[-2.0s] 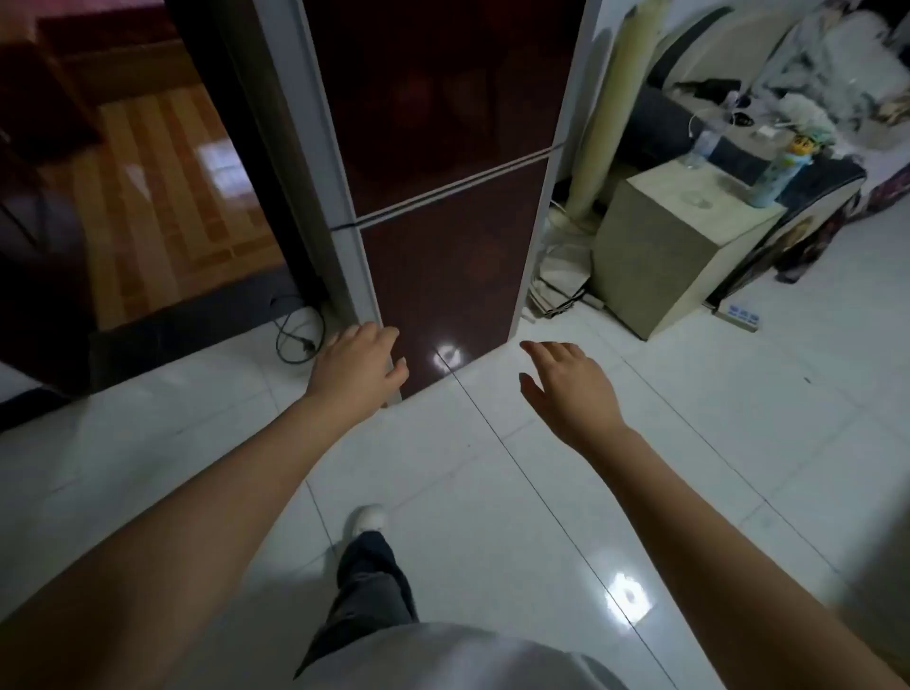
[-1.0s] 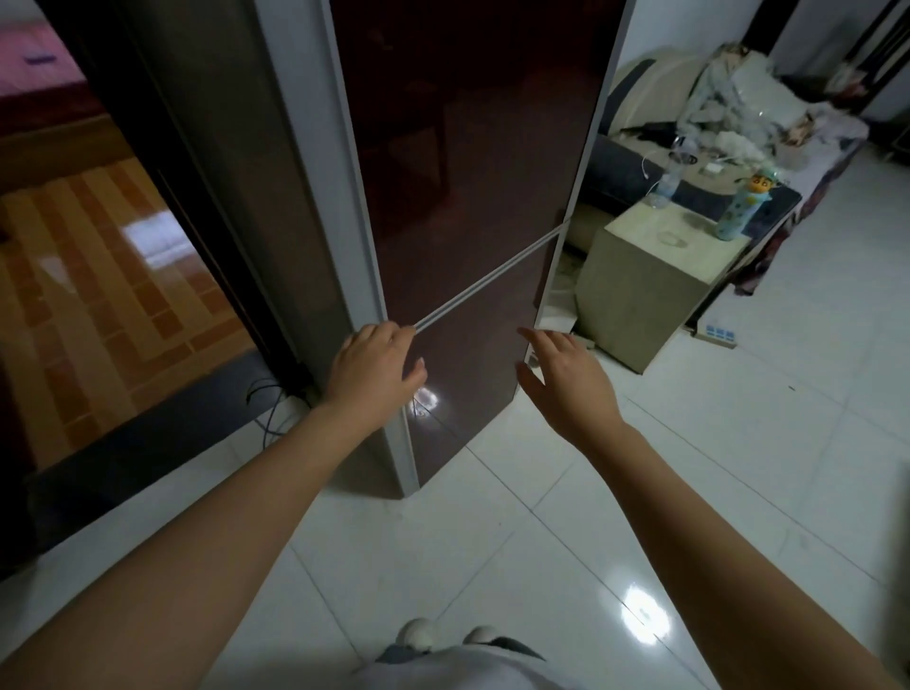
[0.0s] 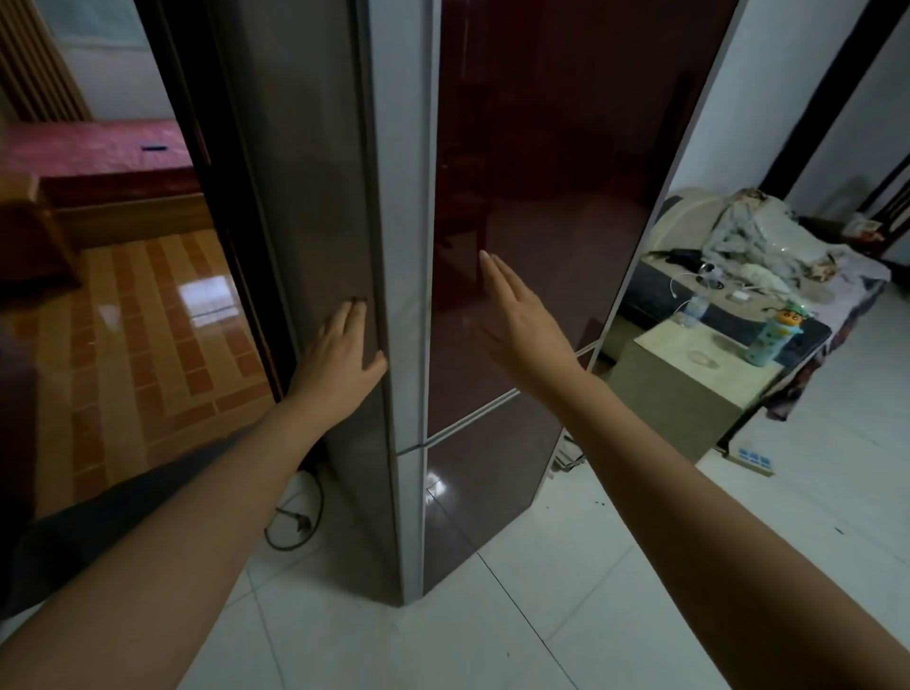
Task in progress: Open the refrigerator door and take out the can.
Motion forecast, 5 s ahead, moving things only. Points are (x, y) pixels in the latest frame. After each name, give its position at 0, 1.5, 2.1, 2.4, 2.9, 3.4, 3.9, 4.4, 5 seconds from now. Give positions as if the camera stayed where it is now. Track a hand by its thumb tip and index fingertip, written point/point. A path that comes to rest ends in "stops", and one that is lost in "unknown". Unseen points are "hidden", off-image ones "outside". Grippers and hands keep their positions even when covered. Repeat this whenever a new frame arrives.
maroon upper refrigerator door: (555, 185) (536, 214) (637, 274) (723, 305) (804, 318) (830, 303) (830, 267) (842, 255) (877, 188)
left hand: (384, 348)/(358, 296) (375, 337)/(363, 273) (494, 418)/(508, 370) (553, 465)/(572, 420) (655, 496)/(675, 454) (750, 487)/(782, 462) (798, 472)/(843, 461) (822, 464)/(862, 451) outside
right hand: (465, 315)/(482, 244) (402, 325)/(502, 252) (585, 406)/(673, 334) (716, 443)/(773, 387) (851, 528)/outside outside outside outside outside

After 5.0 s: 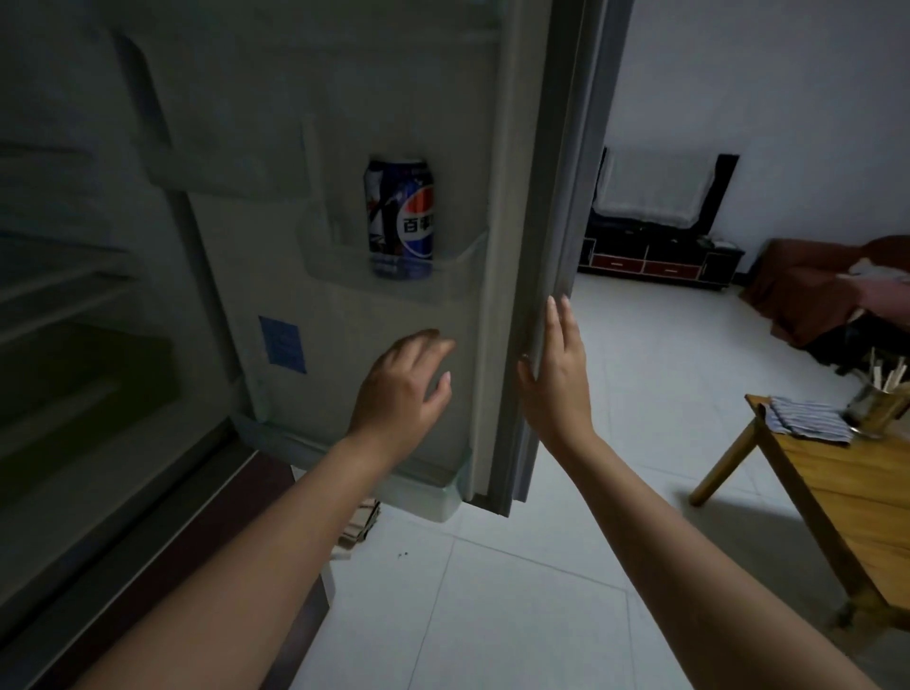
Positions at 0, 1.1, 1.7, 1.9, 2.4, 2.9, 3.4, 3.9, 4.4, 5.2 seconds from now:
maroon upper refrigerator door: (363, 242) (368, 212) (365, 208) (369, 214) (377, 215) (395, 245) (391, 263) (397, 294) (341, 346) outside
blue Pepsi can: (400, 216) (403, 220) (400, 196) (416, 170) (448, 210) (460, 357) (448, 415) (434, 447) (352, 534) outside
left hand: (445, 372)/(446, 345) (427, 225)/(363, 184) (437, 188)/(389, 154) (463, 160)/(402, 116) (507, 212)/(436, 142) (509, 374)/(442, 305) (494, 435)/(432, 372) (478, 471)/(415, 405) (383, 590)/(310, 496) outside
right hand: (528, 356)/(553, 295) (517, 329)/(543, 258) (514, 331)/(541, 260) (513, 330)/(540, 261) (524, 339)/(548, 269) (525, 382)/(546, 315) (530, 393)/(557, 345) (549, 383)/(547, 370) (486, 465)/(491, 433) (55, 689)/(74, 554)

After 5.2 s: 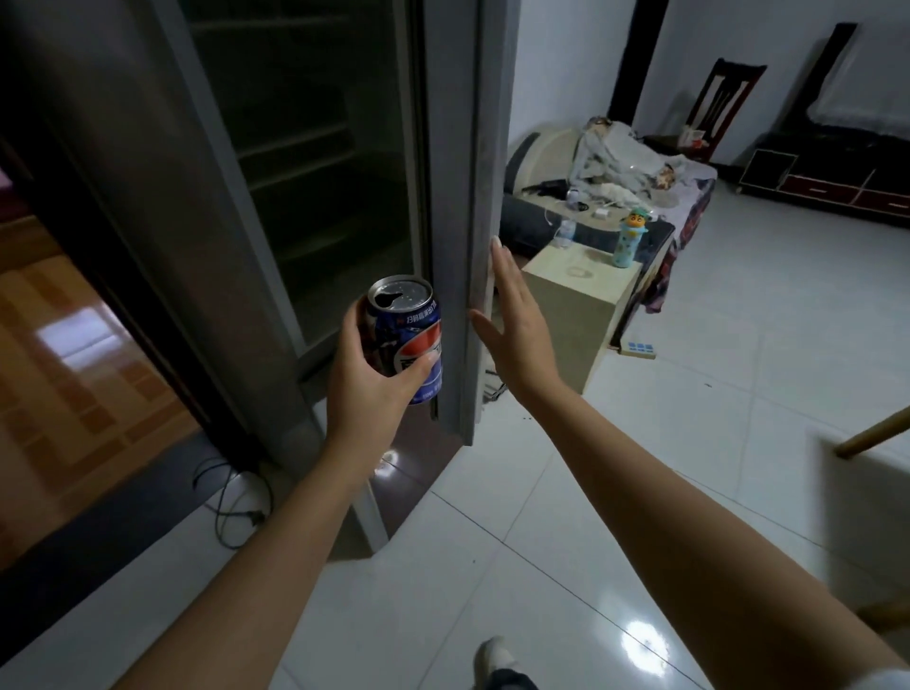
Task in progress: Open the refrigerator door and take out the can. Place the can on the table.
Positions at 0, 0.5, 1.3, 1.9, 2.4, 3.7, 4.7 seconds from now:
maroon upper refrigerator door: (462, 206) (388, 160) (371, 134) (386, 157) (386, 157) hidden hidden
blue Pepsi can: (404, 340) (286, 327) (262, 312) (332, 323) (504, 410) outside outside
left hand: (434, 357)/(371, 295) (319, 338)/(244, 289) (290, 322)/(215, 283) (359, 336)/(298, 285) (526, 436)/(493, 365) outside outside
right hand: (472, 313)/(498, 238) (338, 300)/(349, 222) (318, 281)/(282, 216) (380, 322)/(371, 315) (543, 420)/(512, 438) outside outside

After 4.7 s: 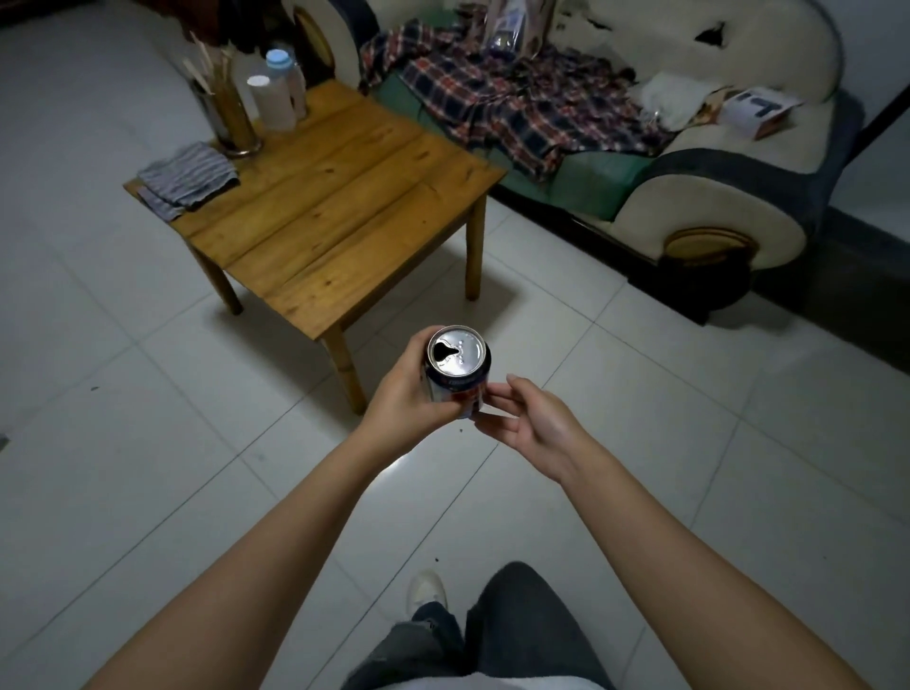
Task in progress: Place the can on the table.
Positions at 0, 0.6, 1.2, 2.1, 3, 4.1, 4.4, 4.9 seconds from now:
blue Pepsi can: (456, 370) (510, 186) (454, 122) (370, 86) (371, 133) (378, 148) stops
left hand: (474, 405)/(456, 333) (529, 209)/(502, 168) (470, 140)/(442, 111) (389, 95)/(359, 84) (385, 141)/(361, 131) (363, 160)/(345, 157) (329, 116)/(305, 105) (313, 131)/(281, 124)
right hand: (503, 380)/(479, 393) (531, 219)/(515, 230) (475, 140)/(464, 160) (393, 107)/(388, 125) (383, 132)/(381, 151) (395, 127)/(386, 127) (373, 78)/(348, 68) (331, 77)/(300, 69)

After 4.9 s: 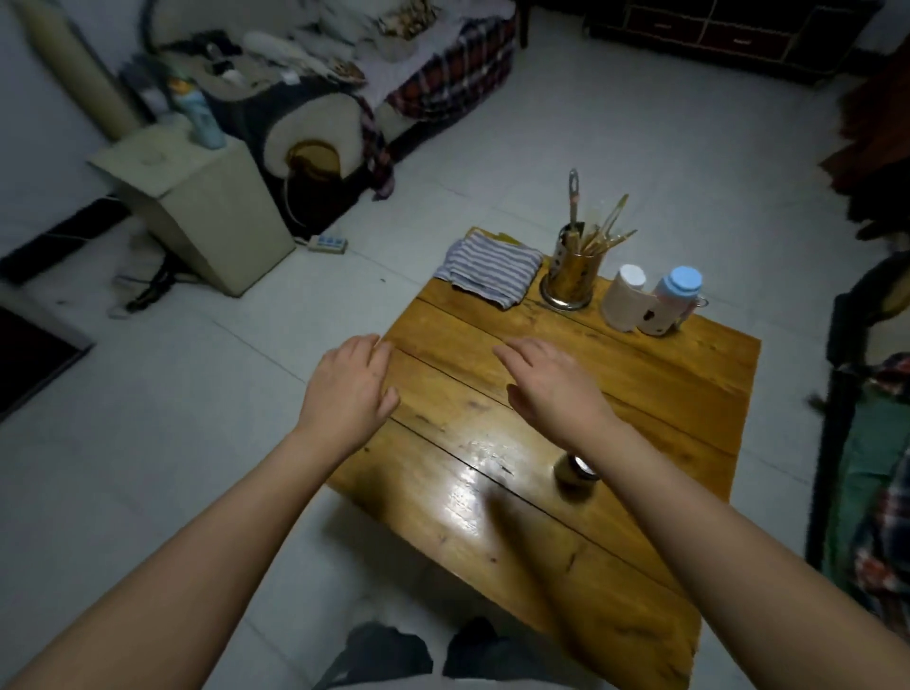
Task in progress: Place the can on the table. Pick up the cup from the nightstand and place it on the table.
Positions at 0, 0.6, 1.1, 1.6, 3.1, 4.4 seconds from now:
left hand: (389, 396)/(381, 357) (129, 508)/(107, 474) outside outside outside (77, 95)/(79, 89)
right hand: (512, 386)/(495, 343) (241, 469)/(223, 424) (111, 516)/(94, 477) (94, 418)/(85, 387) (34, 149)/(39, 133) (124, 99)/(134, 91)

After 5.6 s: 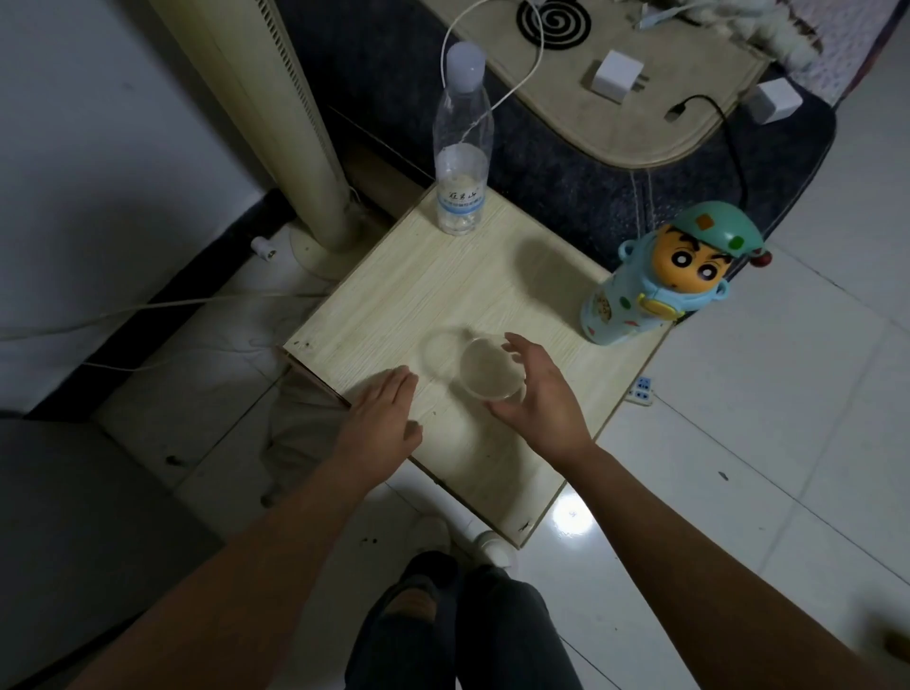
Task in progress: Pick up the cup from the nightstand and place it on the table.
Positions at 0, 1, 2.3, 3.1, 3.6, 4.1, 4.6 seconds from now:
clear plastic cup: (491, 368) (825, 455) hidden hidden hidden hidden hidden
left hand: (419, 414)/(413, 365) (675, 502)/(702, 431) unknown
right hand: (477, 397)/(505, 332) (824, 568)/outside unknown

